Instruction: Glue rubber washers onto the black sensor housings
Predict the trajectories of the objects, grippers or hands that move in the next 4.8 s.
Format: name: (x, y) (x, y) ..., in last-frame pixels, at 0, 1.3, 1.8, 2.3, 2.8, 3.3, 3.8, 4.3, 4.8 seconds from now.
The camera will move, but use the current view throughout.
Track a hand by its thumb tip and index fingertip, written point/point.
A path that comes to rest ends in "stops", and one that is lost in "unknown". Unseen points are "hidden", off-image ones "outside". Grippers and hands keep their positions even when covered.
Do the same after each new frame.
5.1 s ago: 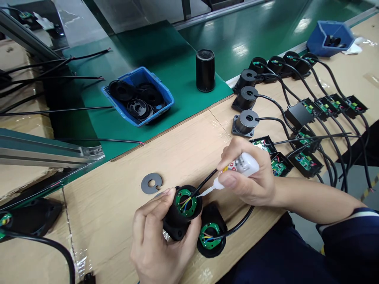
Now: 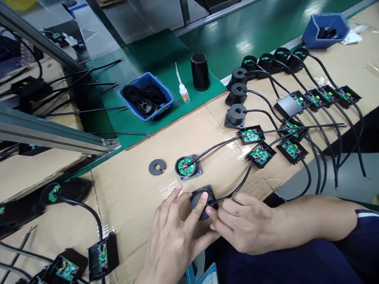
black sensor housing with cabled circuit box: (188, 167) (191, 177) (190, 176) (192, 180) (191, 175) (190, 174) (195, 176) (197, 177) (198, 178)
black slotted rubber washer: (157, 167) (174, 180) (174, 182) (180, 175) (187, 174) (188, 177) (193, 179) (195, 181) (194, 182)
left hand: (212, 225)/(206, 196) (191, 183)/(171, 180) (190, 182)/(171, 183) (181, 182)/(176, 166) (193, 182)/(187, 163) (188, 190)/(191, 175) (186, 184)/(194, 174) stops
right hand: (216, 226)/(211, 212) (223, 220)/(207, 210) (224, 222)/(213, 213) (223, 221)/(207, 212) (227, 223)/(209, 212) (199, 190)/(197, 177) (196, 185)/(200, 178) (228, 225)/(225, 209) (207, 160)/(207, 161)

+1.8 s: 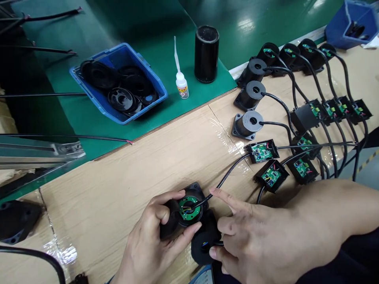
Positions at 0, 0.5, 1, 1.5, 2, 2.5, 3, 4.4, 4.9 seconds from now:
black sensor housing with cabled circuit box: (191, 206) (191, 204) (192, 202) (191, 203) (197, 205) (200, 206) (203, 212) (191, 203) (194, 202)
black slotted rubber washer: (170, 220) (180, 214) (189, 209) (188, 209) (195, 212) (199, 213) (198, 216) (188, 211) (193, 210)
left hand: (193, 218)/(167, 226) (182, 227)/(174, 202) (197, 222)/(189, 196) (191, 235)/(193, 206) (185, 217)/(199, 211) (185, 216)/(200, 207) (183, 216)/(200, 210) (190, 218)/(186, 202) (185, 214)/(201, 215)
right hand: (235, 273)/(220, 257) (234, 269)/(212, 255) (238, 271)/(215, 256) (205, 235)/(202, 211) (201, 228)/(203, 207) outside/(238, 257) (220, 200)/(215, 191) (214, 222)/(204, 214) (216, 219)/(207, 215)

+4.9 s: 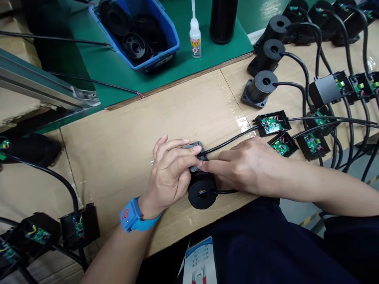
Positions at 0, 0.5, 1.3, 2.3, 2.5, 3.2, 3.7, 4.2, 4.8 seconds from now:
black slotted rubber washer: (202, 194) (197, 197) (193, 197) (196, 192) (202, 195) stops
black slotted rubber washer: (193, 159) (193, 157) (192, 159) (195, 159) (193, 158) (190, 159) (189, 160) (187, 161) (186, 162)
left hand: (185, 163)/(200, 164) (185, 165)/(202, 163) (185, 165)/(204, 162) (189, 165)/(203, 163) (188, 165)/(202, 163) (183, 165)/(199, 163) (181, 163)/(192, 167) (197, 167)/(189, 163) (198, 166)/(188, 163)
right hand: (215, 169)/(206, 165) (229, 226)/(213, 215) (209, 212)/(202, 207) (205, 200)/(198, 192) (214, 201)/(205, 184) (216, 147)/(211, 150) (220, 147)/(216, 153) (214, 148)/(210, 149) (215, 150)/(210, 149)

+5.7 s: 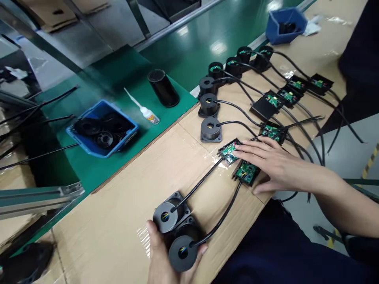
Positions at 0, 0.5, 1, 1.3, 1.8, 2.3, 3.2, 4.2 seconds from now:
black sensor housing with cabled circuit box: (171, 214) (175, 177) (183, 137) (182, 132) (189, 126) (191, 121) (191, 121) (195, 121)
black sensor housing with cabled circuit box: (186, 246) (173, 204) (178, 159) (177, 155) (184, 148) (187, 141) (187, 141) (185, 143)
black slotted rubber washer: (183, 252) (170, 206) (175, 158) (174, 151) (182, 144) (186, 138) (186, 138) hidden
black slotted rubber washer: (165, 216) (171, 176) (181, 134) (179, 128) (187, 120) (189, 117) (189, 117) hidden
capped black sensor housing with circuit box: (211, 129) (211, 129) (211, 129) (219, 128) (209, 122) (215, 121) stops
left hand: (196, 242)/(153, 224) (185, 213)/(157, 171) (188, 171)/(167, 130) (189, 164)/(164, 125) (196, 159)/(183, 123) (195, 167)/(167, 132) outside (193, 131)/(186, 108)
right hand: (253, 187)/(236, 154) (254, 191)/(253, 169) (249, 171)/(253, 150) (233, 137)/(230, 118) (213, 125)/(206, 111) (285, 163)/(278, 140) (253, 259)/(244, 248) (326, 140)/(309, 138)

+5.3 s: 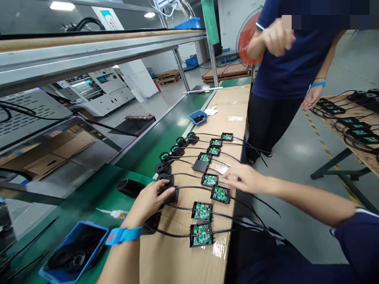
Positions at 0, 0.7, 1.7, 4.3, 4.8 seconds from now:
capped black sensor housing with circuit box: (170, 194) (167, 199) (167, 198) (176, 172) (176, 172)
open black sensor housing with circuit box: (181, 143) (175, 150) (188, 132) stops
open black sensor housing with circuit box: (192, 138) hidden (197, 128) stops
left hand: (171, 185)/(166, 181) (173, 153)/(170, 151) (159, 206)/(154, 188) unknown

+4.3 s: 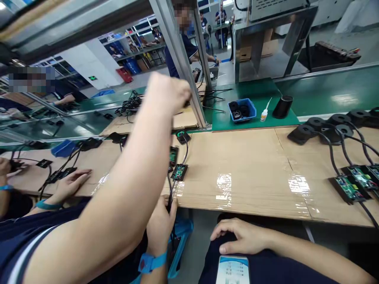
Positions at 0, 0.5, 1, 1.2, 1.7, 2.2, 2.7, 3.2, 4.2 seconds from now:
open black sensor housing with circuit box: hidden hidden (203, 132) (203, 132) (203, 132) (205, 130) (207, 131) (236, 141) (255, 146)
open black sensor housing with circuit box: (182, 137) (182, 137) (182, 137) (182, 137) (182, 137) (184, 136) (198, 135) (227, 150) (252, 162)
right hand: (220, 255)/(210, 241) (207, 244)/(201, 227) (207, 242)/(201, 231) (198, 238)/(192, 224) (183, 222)/(178, 212) (202, 209)/(193, 215) (248, 200)/(232, 203) (354, 207)/(322, 212) (281, 130)/(282, 124)

